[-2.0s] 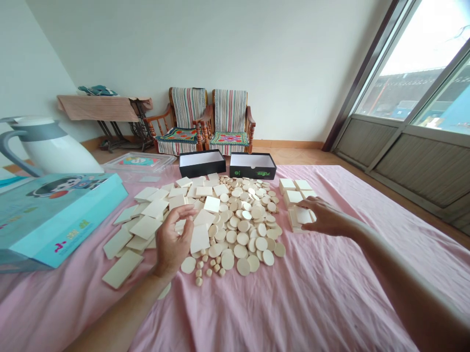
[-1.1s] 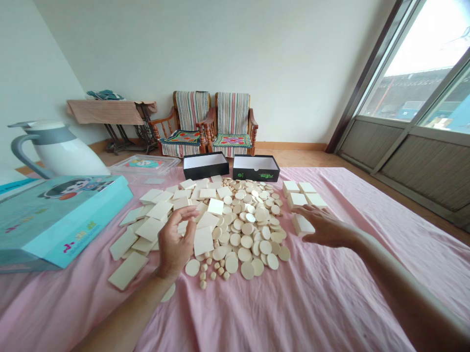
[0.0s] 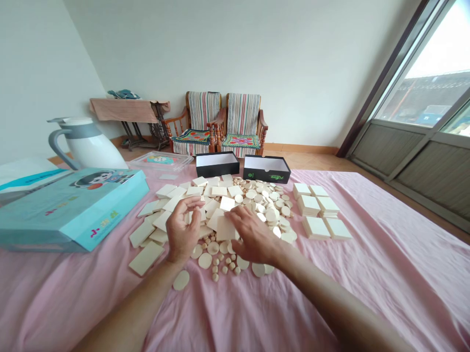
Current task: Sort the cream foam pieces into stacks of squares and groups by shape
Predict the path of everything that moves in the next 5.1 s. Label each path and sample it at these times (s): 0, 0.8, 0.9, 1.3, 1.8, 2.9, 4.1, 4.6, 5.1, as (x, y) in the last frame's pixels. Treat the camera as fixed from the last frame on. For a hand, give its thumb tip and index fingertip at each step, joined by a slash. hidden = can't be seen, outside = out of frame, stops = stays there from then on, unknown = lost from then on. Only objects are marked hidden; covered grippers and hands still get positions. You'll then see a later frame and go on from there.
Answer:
cream foam square: (225, 229) (319, 223) (319, 223) (319, 224) (318, 225) (318, 225) (318, 225) hidden hidden
cream foam square: (216, 219) (216, 219) (216, 219) (216, 219) (214, 223) (339, 224) stops
cream foam square: (227, 203) (227, 203) (227, 203) (227, 203) (227, 203) (227, 203) (231, 202) (316, 215) (318, 221)
left hand: (199, 208)/(200, 200) (202, 209)/(203, 201) (202, 209)/(203, 201) (199, 208)/(200, 200) (197, 208)/(199, 200) (203, 222)/(206, 215) (196, 219)/(198, 211) stops
right hand: (237, 239)/(227, 221) (330, 235)/(313, 216) (330, 235)/(314, 216) (283, 221)/(273, 209) (211, 233)/(219, 219) (348, 236)/(330, 220) (230, 212)/(230, 197) (314, 225)/(304, 207) (314, 224)/(305, 205)

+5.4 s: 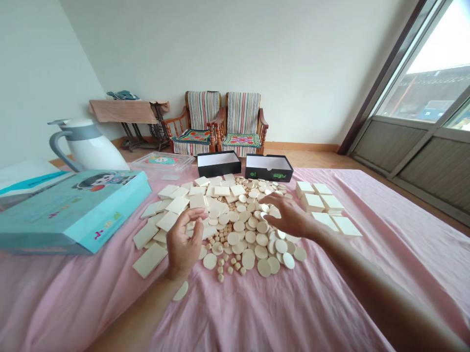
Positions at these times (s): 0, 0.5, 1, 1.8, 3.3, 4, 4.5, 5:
cream foam square: hidden (235, 191) (265, 193) (347, 221) (352, 226) (352, 226) hidden hidden
cream foam square: hidden hidden hidden hidden (201, 216) (259, 220) (345, 202) (353, 220)
left hand: (201, 220)/(203, 212) (200, 220)/(203, 212) (200, 219)/(203, 212) (202, 218)/(203, 211) (207, 222)/(207, 211) (260, 224)/(258, 212) (241, 218)/(239, 209) (229, 215)/(227, 209)
right hand: (268, 214)/(259, 203) (237, 201)/(234, 187) (263, 202)/(260, 185) (346, 232)/(335, 213) (282, 227)/(276, 219) (265, 246)/(267, 217) (330, 211)/(342, 198) (339, 219)/(359, 219)

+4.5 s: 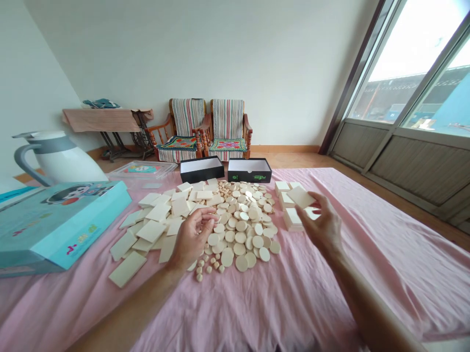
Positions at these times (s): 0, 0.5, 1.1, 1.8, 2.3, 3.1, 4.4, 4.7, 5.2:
cream foam square: (300, 197) (316, 212) stops
cream foam square: hidden hidden hidden hidden hidden (177, 207) (226, 211) (238, 230) (231, 235)
left hand: (216, 220)/(216, 212) (206, 218)/(205, 212) (205, 218)/(204, 213) (204, 219)/(203, 213) (200, 220)/(204, 210) (183, 214)/(180, 203) (231, 223)/(230, 194) (243, 244)/(241, 206) (217, 225)/(221, 210)
right hand: (296, 206)/(306, 194) (308, 213)/(326, 212) (307, 214)/(327, 209) (295, 228)/(290, 213) (271, 227)/(267, 220) (274, 231)/(269, 228) (271, 232)/(266, 231) (255, 241)/(249, 221) (253, 239)/(252, 215)

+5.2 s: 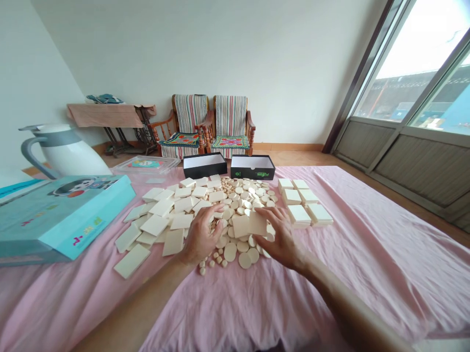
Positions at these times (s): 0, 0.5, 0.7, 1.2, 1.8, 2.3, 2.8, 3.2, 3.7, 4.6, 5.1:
cream foam square: (258, 224) (304, 244) (302, 241) (299, 239) stops
pile of cream foam pieces: (209, 219) (209, 219) (209, 219) (209, 219) (207, 224) (206, 226) (209, 225) (211, 226) (213, 227) (211, 225) (206, 216)
left hand: (221, 220)/(225, 205) (220, 219)/(225, 208) (222, 222)/(228, 215) (229, 239)/(231, 218) (171, 201)/(154, 194) (180, 206)/(168, 192) (201, 205)/(191, 191) (230, 201)/(227, 188) (198, 179)/(187, 179) (203, 172)/(202, 168) (196, 171)/(196, 175)
right hand: (257, 234)/(256, 210) (305, 253)/(301, 235) (305, 247)/(304, 237) (254, 218)/(265, 196) (222, 206)/(227, 186) (219, 211)/(221, 191) (224, 209)/(223, 191) (233, 203)/(229, 190) (213, 179)/(220, 174) (204, 177)/(214, 177) (213, 195)/(208, 193)

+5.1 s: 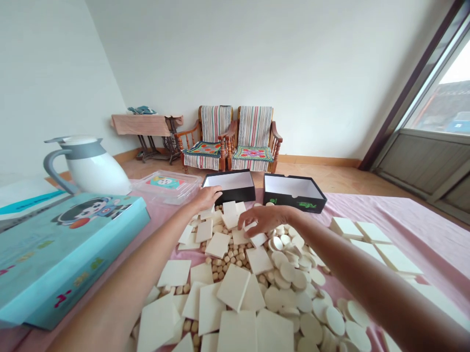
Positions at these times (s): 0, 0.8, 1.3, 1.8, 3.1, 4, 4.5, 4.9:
black open box with green print: (294, 192) (294, 192) (294, 192) (294, 192) (293, 190) (295, 184) (285, 194) (291, 202)
pile of cream foam pieces: (241, 286) (240, 288) (240, 290) (245, 294) (245, 292) (249, 281) (250, 299) (249, 314)
left hand: (222, 193)/(221, 198) (221, 191)/(222, 194) (224, 199)/(229, 195) (251, 241)/(249, 224) (254, 220)/(257, 218) (291, 216)/(281, 210) (277, 251)/(276, 257) outside/(182, 263)

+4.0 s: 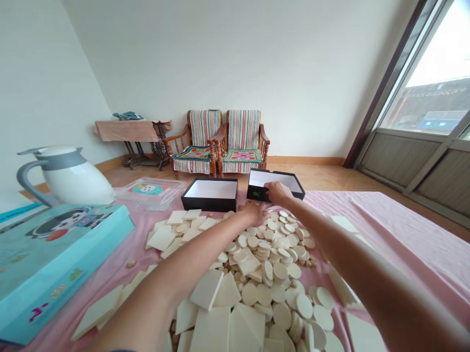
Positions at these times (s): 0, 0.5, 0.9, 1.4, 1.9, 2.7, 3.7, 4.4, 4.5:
black open box with green print: (275, 185) (266, 195) (266, 201) stops
pile of cream foam pieces: (231, 280) (225, 293) (221, 305) (226, 300) (229, 302) (229, 295) (233, 289) (227, 295) (227, 295)
left hand: (271, 215)/(264, 210) (253, 249)/(253, 254) outside/(161, 266) outside/(136, 284) (117, 338)/(145, 288) outside (183, 251)/(191, 236) unknown
right hand: (269, 193)/(265, 193) (258, 204)/(255, 200) outside/(179, 326) (229, 342)/(205, 319) (268, 271)/(254, 246) outside outside/(177, 351) (238, 286)/(236, 272) (242, 290)/(239, 276)

